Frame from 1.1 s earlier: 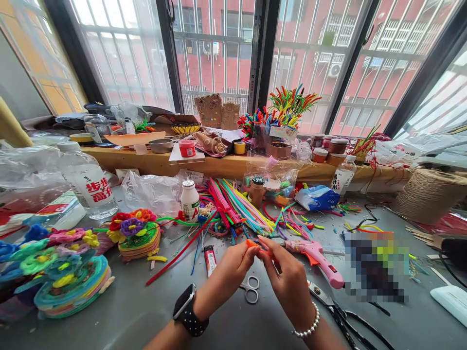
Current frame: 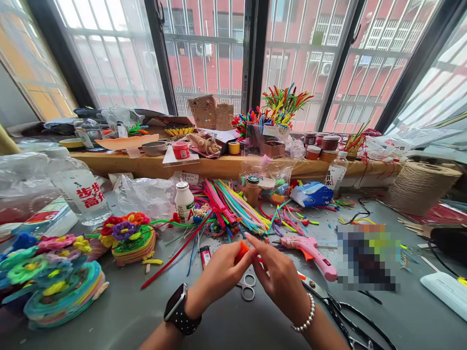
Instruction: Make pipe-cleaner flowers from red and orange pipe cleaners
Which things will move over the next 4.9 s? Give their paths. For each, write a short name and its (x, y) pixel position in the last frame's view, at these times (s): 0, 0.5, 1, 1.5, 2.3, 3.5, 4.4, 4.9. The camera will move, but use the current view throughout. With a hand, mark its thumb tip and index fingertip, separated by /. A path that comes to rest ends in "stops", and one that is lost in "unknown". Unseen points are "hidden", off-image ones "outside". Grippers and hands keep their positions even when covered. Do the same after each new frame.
orange pipe-cleaner bundle: (244, 249) (244, 245) (244, 244) (244, 249) (244, 255) (247, 255) (250, 265) (252, 271)
left hand: (253, 251)/(244, 269) (250, 251)/(254, 262) (248, 254)/(254, 265) (248, 254)/(251, 267) (253, 255)/(245, 271) (248, 258)/(248, 266) (252, 278)/(250, 289) (255, 275)/(258, 287)
right hand: (255, 260)/(246, 236) (256, 260)/(250, 237) (256, 264)/(240, 249) (253, 265)/(240, 246) (253, 264)/(245, 245) (253, 266)/(242, 249) (251, 269)/(252, 280) (252, 258)/(258, 272)

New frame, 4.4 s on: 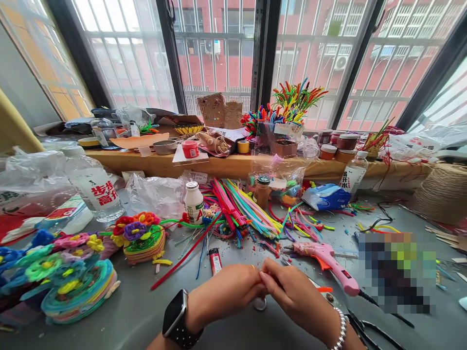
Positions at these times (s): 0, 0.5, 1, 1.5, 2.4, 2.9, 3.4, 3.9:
orange pipe-cleaner bundle: (263, 272) (265, 279) (270, 275) (274, 271) (268, 270) (262, 267) (261, 264) (262, 257)
left hand: (264, 286)/(262, 297) (268, 284)/(272, 297) (265, 276)/(268, 292) (271, 273)/(269, 284) (263, 266)/(255, 286) (263, 269)/(253, 291) (262, 264)/(261, 281) (261, 259)/(261, 265)
right hand: (264, 276)/(264, 288) (265, 265)/(271, 281) (264, 262)/(269, 278) (270, 250)/(273, 268) (264, 279)/(257, 249) (264, 274)/(262, 270) (266, 268)/(261, 273) (267, 266)/(262, 265)

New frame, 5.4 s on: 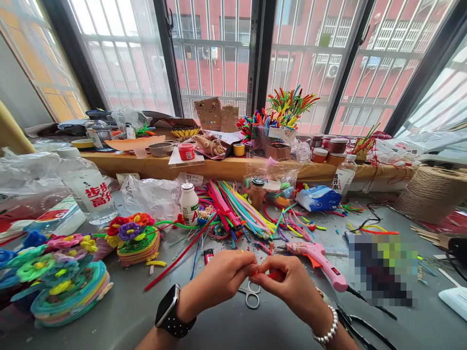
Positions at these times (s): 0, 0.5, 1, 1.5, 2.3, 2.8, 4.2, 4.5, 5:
orange pipe-cleaner bundle: (267, 273) (249, 263) (257, 252) (260, 251) (241, 250) (239, 249) (241, 249) (242, 248) (241, 285)
left hand: (255, 267)/(248, 281) (257, 266)/(248, 274) (256, 266)/(255, 233) (254, 282)/(241, 276) (256, 249)/(244, 276) (253, 243)/(244, 268) (256, 252)/(250, 280) (256, 250)/(249, 273) (242, 303)/(244, 291)
right hand: (252, 279)/(255, 285) (255, 269)/(252, 271) (265, 261)/(266, 275) (270, 266)/(274, 280) (254, 270)/(254, 284) (253, 268)/(247, 265) (252, 275)/(250, 285) (254, 271)/(251, 283) (263, 295)/(263, 325)

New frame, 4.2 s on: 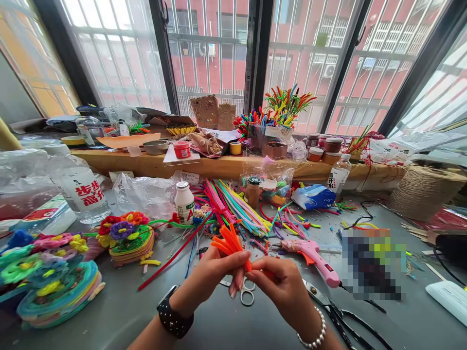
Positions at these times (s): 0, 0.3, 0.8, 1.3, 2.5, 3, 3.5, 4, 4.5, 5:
orange pipe-cleaner bundle: (236, 248) (237, 247) (235, 284) (241, 257) (237, 245) (235, 242) (235, 242) (237, 244) (230, 233) (257, 256)
left hand: (250, 251)/(244, 278) (250, 248)/(244, 271) (235, 302)/(238, 290) (246, 258)/(245, 261) (251, 259)/(251, 255) (251, 248)/(249, 249) (250, 247)/(247, 247) (251, 247)/(249, 251) (237, 231)/(240, 240) (257, 269)/(257, 275)
right hand: (247, 274)/(244, 284) (248, 269)/(246, 281) (257, 293)/(257, 323) (252, 277)/(248, 297) (250, 268)/(253, 286) (245, 263)/(243, 278) (248, 264)/(244, 267) (247, 266)/(246, 278) (252, 257)/(246, 278) (260, 246)/(259, 257)

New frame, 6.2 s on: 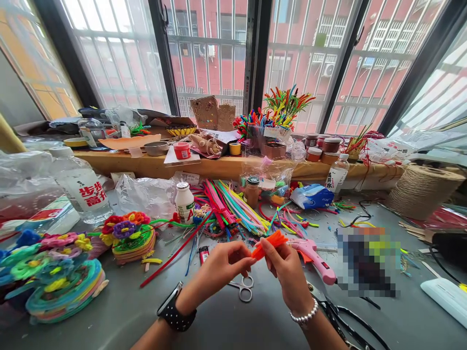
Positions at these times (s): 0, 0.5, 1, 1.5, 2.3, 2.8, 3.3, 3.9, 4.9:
orange pipe-cleaner bundle: (265, 247) (270, 247) (273, 248) (273, 252) (270, 260) (262, 252) (262, 245) (261, 239) (235, 250)
left hand: (257, 261)/(252, 268) (255, 264)/(252, 273) (260, 258)/(257, 274) (258, 255)/(254, 273) (253, 265)/(244, 274) (248, 258)/(236, 273) (225, 243)/(221, 255) (211, 216)/(196, 199) (234, 227)/(244, 234)
right hand: (262, 242)/(263, 256) (253, 252)/(261, 275) (259, 251)/(263, 275) (259, 252)/(260, 274) (259, 258)/(254, 271) (256, 249)/(256, 263) (268, 240)/(274, 255) (269, 237)/(268, 249) (247, 257)/(239, 261)

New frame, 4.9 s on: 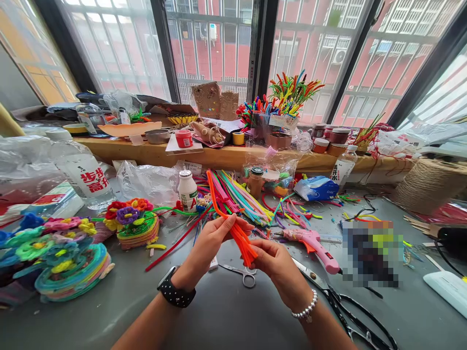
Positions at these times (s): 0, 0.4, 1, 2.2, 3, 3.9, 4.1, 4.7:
orange pipe-cleaner bundle: (240, 238) (241, 240) (242, 242) (242, 240) (263, 236) (266, 236) (267, 238) (265, 240)
left hand: (239, 216)/(248, 223) (243, 220)/(252, 230) (247, 239)/(246, 244) (246, 226)/(244, 233) (257, 239)/(252, 256) (260, 243)/(251, 262) (258, 243)/(252, 263) (262, 253)/(263, 267)
right hand: (252, 245)/(243, 249) (245, 254)/(240, 257) (244, 252)/(241, 261) (248, 246)/(238, 257) (282, 224)/(271, 229) (276, 226)/(270, 226) (279, 224)/(275, 226) (261, 236)/(262, 245)

